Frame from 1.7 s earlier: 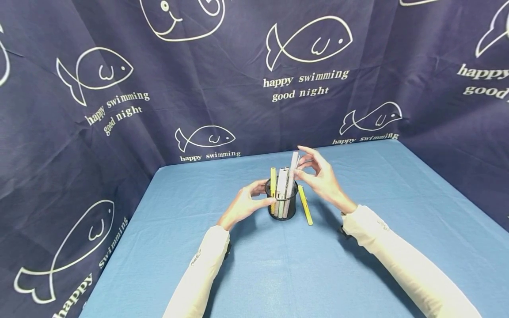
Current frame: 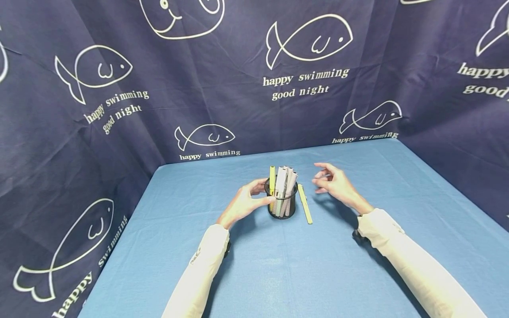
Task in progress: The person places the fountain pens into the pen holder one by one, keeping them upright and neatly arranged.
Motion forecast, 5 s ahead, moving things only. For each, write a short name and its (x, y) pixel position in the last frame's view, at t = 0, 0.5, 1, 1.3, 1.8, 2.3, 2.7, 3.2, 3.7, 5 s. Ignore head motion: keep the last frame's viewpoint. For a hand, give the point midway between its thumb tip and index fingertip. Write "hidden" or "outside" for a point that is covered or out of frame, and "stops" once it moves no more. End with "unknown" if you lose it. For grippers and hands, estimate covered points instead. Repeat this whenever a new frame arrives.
yellow fountain pen: (305, 204) (305, 204) (305, 204) (305, 204) (305, 204) (305, 204) (305, 204) (305, 204) (305, 204) (311, 185)
right hand: (319, 173) (319, 179) (315, 185) (313, 186) (309, 188) (307, 189) (306, 190) (305, 191) (305, 192) (316, 170)

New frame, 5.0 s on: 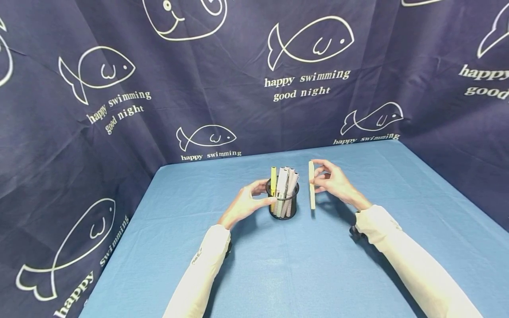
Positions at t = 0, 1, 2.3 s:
yellow fountain pen: (312, 185) (305, 169) (285, 189)
right hand: (317, 171) (312, 154) unknown

